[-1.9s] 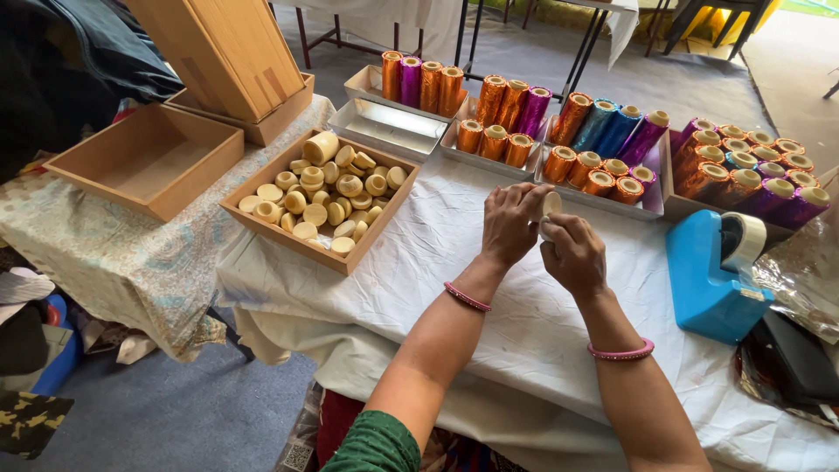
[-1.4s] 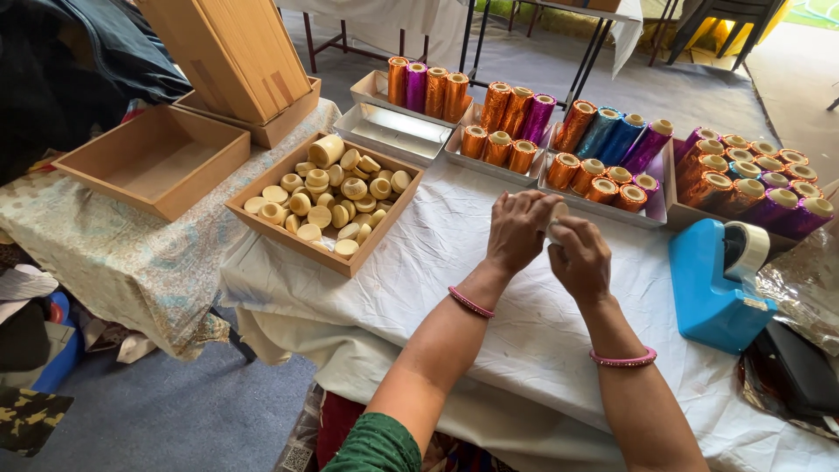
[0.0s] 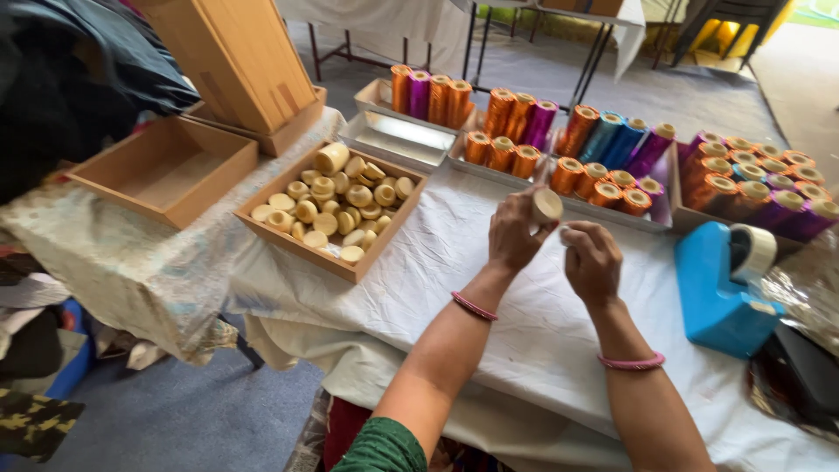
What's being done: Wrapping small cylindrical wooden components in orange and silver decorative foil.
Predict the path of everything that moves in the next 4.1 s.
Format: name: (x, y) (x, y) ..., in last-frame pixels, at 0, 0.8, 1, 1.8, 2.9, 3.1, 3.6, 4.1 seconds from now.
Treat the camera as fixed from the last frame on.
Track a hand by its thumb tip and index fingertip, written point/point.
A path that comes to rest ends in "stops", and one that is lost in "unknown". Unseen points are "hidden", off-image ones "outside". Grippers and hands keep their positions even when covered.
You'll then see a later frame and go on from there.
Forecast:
pale wooden cylinder: (545, 206) (568, 227) (565, 218) (532, 214) (546, 221) (547, 218) (563, 218) (569, 224)
white wiping cloth: (566, 235) (587, 226) (569, 237) (571, 232) (567, 256) (568, 264) (577, 238) (573, 244)
left hand: (557, 221)/(540, 184) (572, 239)/(571, 206) (557, 227)/(562, 199) (536, 198)/(524, 202) (552, 210)/(535, 204) (551, 212)/(540, 200) (562, 232)/(561, 198) (561, 230)/(571, 202)
right hand: (576, 239)/(570, 235) (582, 237)/(575, 216) (567, 248)/(558, 233) (564, 245)/(552, 223) (575, 234)/(575, 218) (573, 237)/(572, 226) (575, 236)/(575, 219) (577, 234)/(580, 223)

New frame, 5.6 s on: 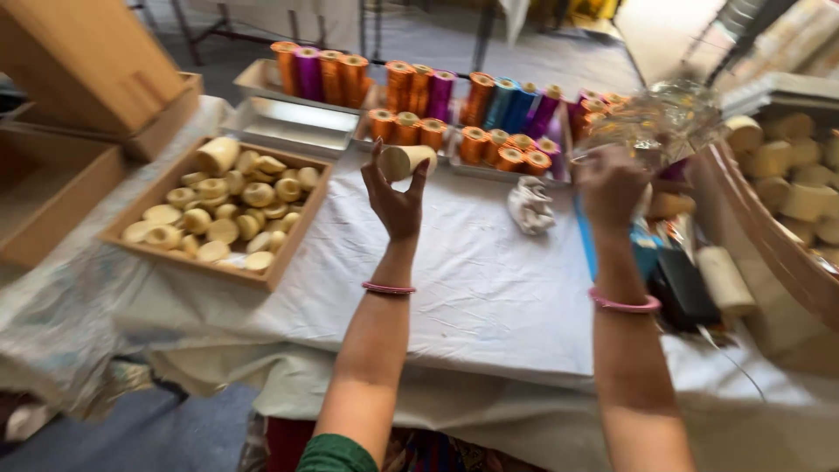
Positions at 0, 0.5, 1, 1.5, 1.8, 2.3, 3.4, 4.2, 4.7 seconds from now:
pale wooden cylinder: (408, 161) (435, 176) (450, 190) (447, 202) (458, 200) (452, 202) (459, 198) stops
orange and silver foil sheet: (655, 125) (428, 216) (440, 220) (444, 223) (446, 220) (442, 218) (459, 217) (454, 222) (448, 192)
left hand: (428, 161)/(380, 142) (441, 169)/(408, 160) (436, 214)/(433, 168) (445, 228)/(424, 165) (437, 241)/(426, 167) (433, 225)/(416, 160) (443, 234)/(428, 193) (451, 209)/(443, 181) (445, 206)/(445, 190)
right hand: (598, 155)/(599, 156) (428, 230)/(439, 223) (455, 208)/(457, 177) (455, 220)/(453, 184) (463, 223)/(460, 186) (459, 221)/(458, 190) (461, 216)/(465, 188) (460, 219)/(460, 187) (456, 258)/(456, 232)

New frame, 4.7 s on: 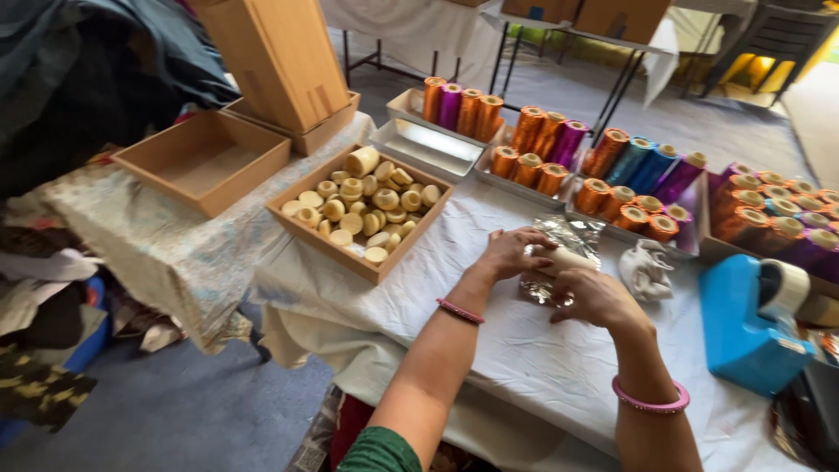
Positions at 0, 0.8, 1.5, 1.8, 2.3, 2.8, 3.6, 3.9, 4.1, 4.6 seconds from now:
left hand: (551, 266)/(554, 250) (557, 257)/(549, 254) (544, 272)/(556, 249) (547, 263)/(552, 251) (557, 258)/(555, 253) (562, 258)/(556, 252) (559, 250)/(554, 252) (558, 244)/(552, 246) (556, 251)/(550, 251) (571, 262)/(560, 264)
right hand: (551, 323)/(557, 295) (554, 319)/(556, 299) (574, 271)/(576, 266) (586, 280)/(585, 262) (569, 282)/(576, 261) (574, 266)/(576, 259) (572, 253)/(577, 247) (559, 274)/(566, 251) (559, 281)/(567, 254) (553, 283)/(576, 260)

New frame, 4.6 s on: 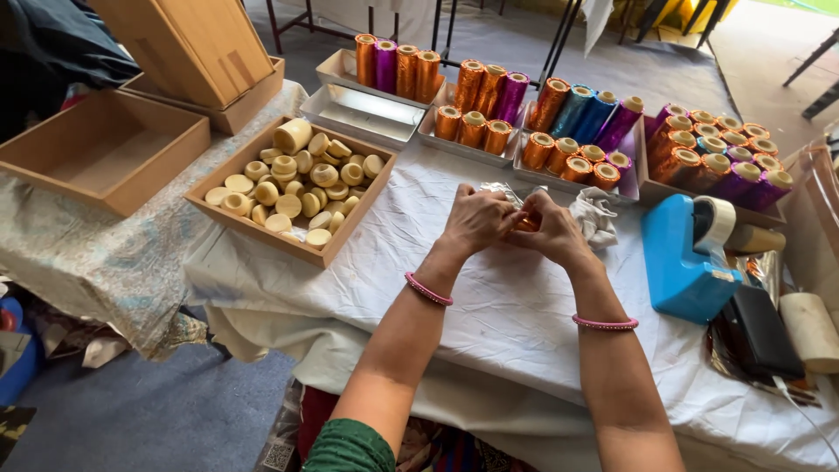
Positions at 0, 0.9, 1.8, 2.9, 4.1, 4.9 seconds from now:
left hand: (522, 214)/(512, 217) (517, 220)/(510, 216) (516, 221)/(513, 217) (516, 223)/(515, 219) (509, 220)/(470, 169) (512, 223)/(505, 212)
right hand: (507, 236)/(527, 212) (553, 195)/(554, 192) (527, 209)/(546, 197) (528, 209)/(545, 197) (528, 219)/(537, 189) (532, 219)/(547, 188)

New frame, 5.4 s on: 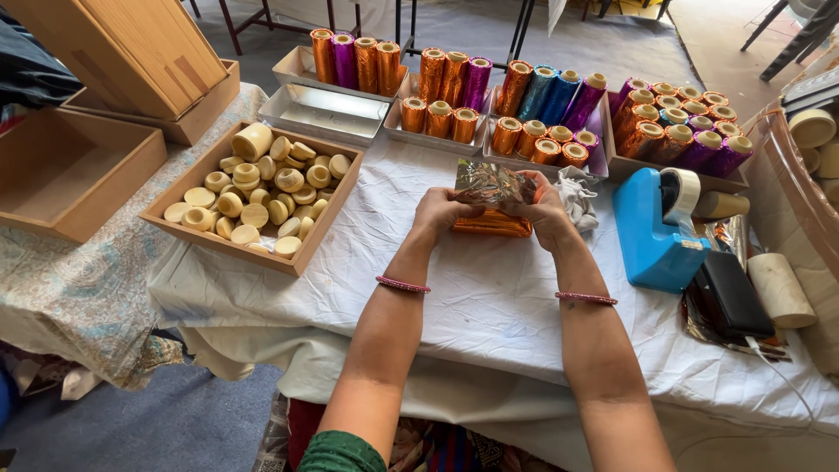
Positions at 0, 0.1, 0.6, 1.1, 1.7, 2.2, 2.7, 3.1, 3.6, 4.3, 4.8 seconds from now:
orange and silver foil sheet: (492, 205) (491, 206) (491, 210) (490, 209) (492, 210) (488, 214) (485, 219) (485, 221) (487, 218) stops
right hand: (503, 207)/(513, 174) (503, 209)/(514, 175) (508, 206)/(509, 193) (510, 207)/(508, 204) (504, 213)/(504, 200) (499, 211)/(499, 206) (497, 212)/(494, 201) (495, 217)/(495, 208) (498, 217)/(497, 207) (500, 221)/(492, 214) (499, 216)/(493, 205)

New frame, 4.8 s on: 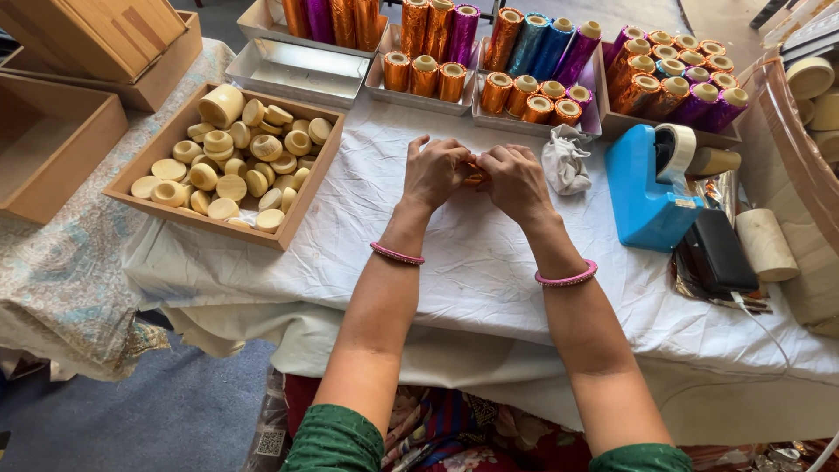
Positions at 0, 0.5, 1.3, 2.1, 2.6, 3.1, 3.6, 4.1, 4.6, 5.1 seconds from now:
orange and silver foil sheet: (475, 172) (470, 173) (470, 170) (468, 169) (471, 165) (479, 162) (477, 160) (477, 151) (480, 145) (481, 144)
left hand: (469, 163)/(473, 161) (467, 176)/(467, 162) (470, 167)/(468, 155) (468, 162)/(464, 157) (457, 169)/(460, 155) (457, 170)/(463, 156) (454, 170)/(460, 154) (456, 162)/(458, 148) (456, 153)/(462, 143) (460, 156)/(463, 141)
right hand: (486, 173)/(480, 162) (484, 180)/(474, 158) (484, 179)/(473, 157) (479, 167)/(470, 158) (480, 178)/(474, 154) (520, 155)/(524, 131) (589, 121)/(600, 132) (689, 160)/(708, 189) (686, 166)/(683, 174) (699, 167)/(690, 169)

